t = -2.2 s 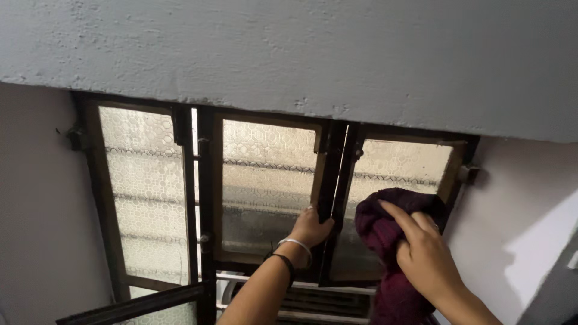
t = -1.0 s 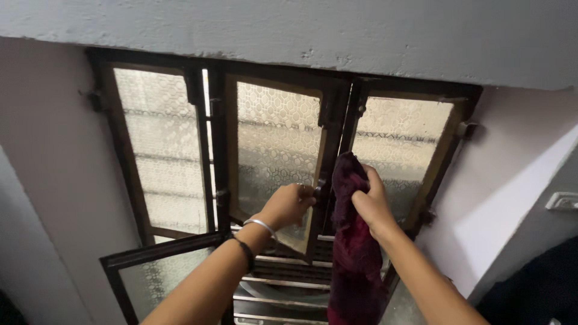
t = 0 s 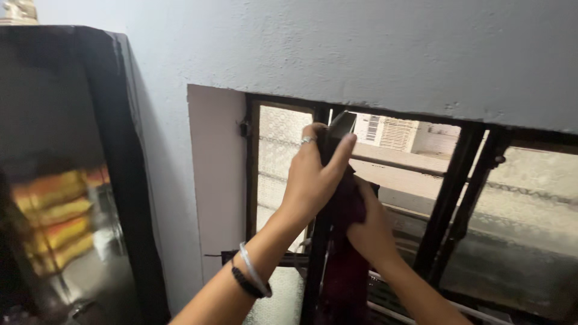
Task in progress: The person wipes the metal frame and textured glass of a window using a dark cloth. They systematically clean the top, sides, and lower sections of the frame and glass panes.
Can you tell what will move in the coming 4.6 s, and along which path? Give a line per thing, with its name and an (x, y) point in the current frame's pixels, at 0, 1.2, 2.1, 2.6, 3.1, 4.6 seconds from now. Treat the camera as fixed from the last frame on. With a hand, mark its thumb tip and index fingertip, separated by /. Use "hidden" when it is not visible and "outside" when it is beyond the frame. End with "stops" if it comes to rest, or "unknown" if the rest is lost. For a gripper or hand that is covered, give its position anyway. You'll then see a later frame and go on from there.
dark purple cloth: (345, 253) (263, 163) (245, 172) (309, 165) (265, 187) (246, 157)
metal-framed textured glass window panel: (327, 217) (291, 194) (280, 190) (283, 190) (289, 188) (290, 183)
left hand: (352, 137)/(326, 128) (239, 108)/(246, 121) (236, 108)/(243, 126) (234, 108)/(241, 123) (233, 108)/(242, 118) (230, 113)/(244, 130)
right hand: (348, 216)/(355, 176) (257, 178)/(282, 142) (238, 173)/(264, 137) (323, 133)/(338, 113) (262, 177)/(274, 152) (236, 125)/(244, 106)

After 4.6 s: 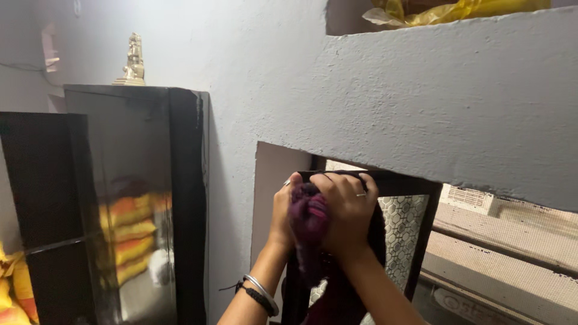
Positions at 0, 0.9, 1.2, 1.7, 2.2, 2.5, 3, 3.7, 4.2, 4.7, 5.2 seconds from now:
dark purple cloth: (314, 237) (365, 285) (329, 263) (381, 269) (336, 303) (318, 255) (305, 296) (322, 270) (356, 314) (327, 298) (382, 288)
metal-framed textured glass window panel: (361, 266) (362, 276) (359, 277) (363, 277) (364, 277) (360, 275) (353, 276) (353, 281) (351, 275) (356, 275) (358, 273)
left hand: (298, 177)/(310, 194) (298, 177)/(307, 189) (296, 177)/(308, 185) (299, 178)/(306, 192) (298, 177)/(308, 186) (293, 176)/(318, 180) (293, 176)/(315, 176) (293, 231)/(311, 250) (292, 233)/(298, 257) stops
right hand: (305, 197)/(316, 176) (370, 265)/(389, 241) (326, 231)/(343, 199) (382, 233)/(413, 212) (330, 287)/(351, 256) (314, 215)/(348, 183) (298, 267)/(336, 239) (326, 221)/(353, 193) (378, 273)/(397, 259) (327, 254)/(355, 235) (383, 251)/(407, 236)

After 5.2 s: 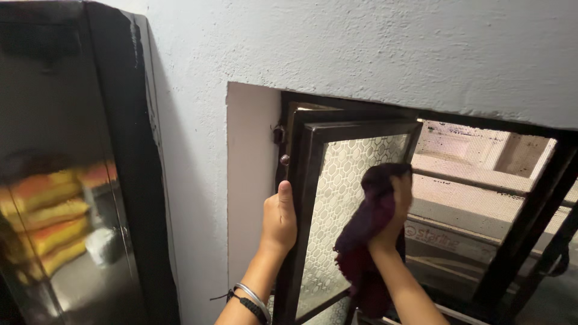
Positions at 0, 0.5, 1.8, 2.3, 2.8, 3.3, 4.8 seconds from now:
dark purple cloth: (370, 226) (372, 247) (346, 159) (387, 194) (333, 219) (393, 174) (327, 252)
right hand: (368, 192)/(393, 175) (379, 241)/(383, 184) (318, 191)/(337, 155) (377, 200)/(403, 187) (303, 254)/(330, 220) (378, 179)/(407, 164) (284, 269)/(310, 247)

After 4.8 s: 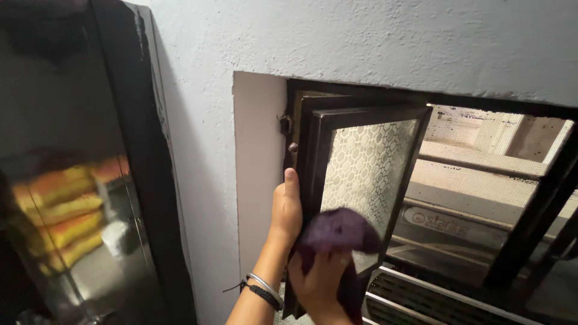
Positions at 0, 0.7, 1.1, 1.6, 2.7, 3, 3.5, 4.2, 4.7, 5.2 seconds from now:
dark purple cloth: (339, 239) (338, 209) (332, 248) (381, 154) (401, 146) (411, 154) (379, 243) (360, 232) (374, 227) (349, 299)
left hand: (288, 173)/(294, 199) (281, 170)/(307, 191) (281, 172)/(298, 193) (284, 173)/(293, 199) (283, 173)/(291, 198) (283, 174)/(290, 199) (284, 173)/(289, 199) (287, 174)/(291, 200) (292, 228)/(298, 228) (291, 231)/(299, 229)
right hand: (296, 256)/(322, 234) (295, 230)/(313, 202) (298, 271)/(307, 246) (356, 180)/(382, 155) (375, 156)/(409, 136) (394, 161)/(427, 150) (393, 215)/(407, 215) (334, 235)/(363, 228) (384, 214)/(400, 210) (389, 249)/(396, 261)

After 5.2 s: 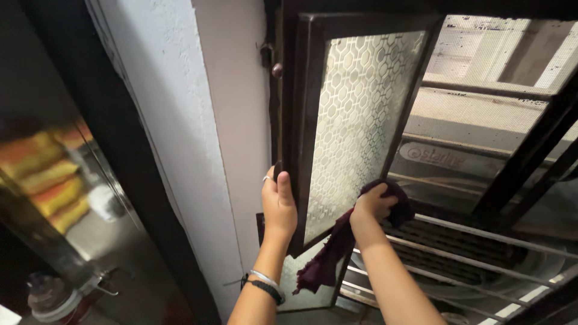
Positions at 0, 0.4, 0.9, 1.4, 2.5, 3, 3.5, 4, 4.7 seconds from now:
dark purple cloth: (345, 235) (319, 247) (331, 202) (378, 108) (359, 144) (391, 175) outside outside outside
metal-framed textured glass window panel: (354, 131) (356, 132) (353, 139) (350, 140) (348, 142) (335, 128) stops
left hand: (284, 172)/(292, 170) (284, 172)/(293, 167) (282, 173)/(293, 171) (282, 173)/(291, 170) (280, 174)/(289, 165) (310, 178)/(281, 166) outside outside outside
right hand: (385, 184)/(390, 196) (344, 211)/(351, 224) (306, 210)/(317, 197) (356, 122)/(389, 102) (322, 159)/(337, 138) (410, 130)/(422, 107) outside outside outside

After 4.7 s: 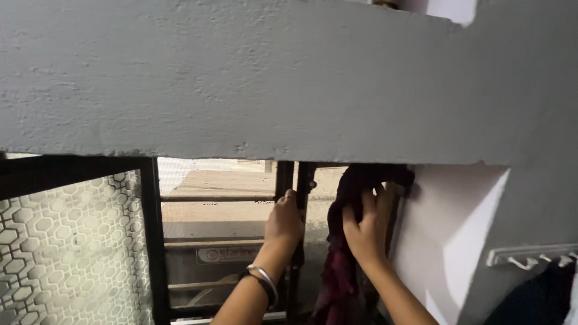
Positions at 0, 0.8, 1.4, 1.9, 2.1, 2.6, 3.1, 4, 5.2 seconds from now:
dark purple cloth: (343, 230) (332, 232) (364, 220) (354, 222) (366, 226) (375, 220) (373, 211) (333, 229) (363, 257)
right hand: (347, 208)/(361, 184) (340, 186)/(351, 171) (375, 182)/(391, 171) (316, 187)/(328, 164) (338, 179)/(347, 158) (377, 175)/(395, 159) (367, 210)/(385, 194) (307, 229)/(314, 212) (359, 249)/(378, 242)

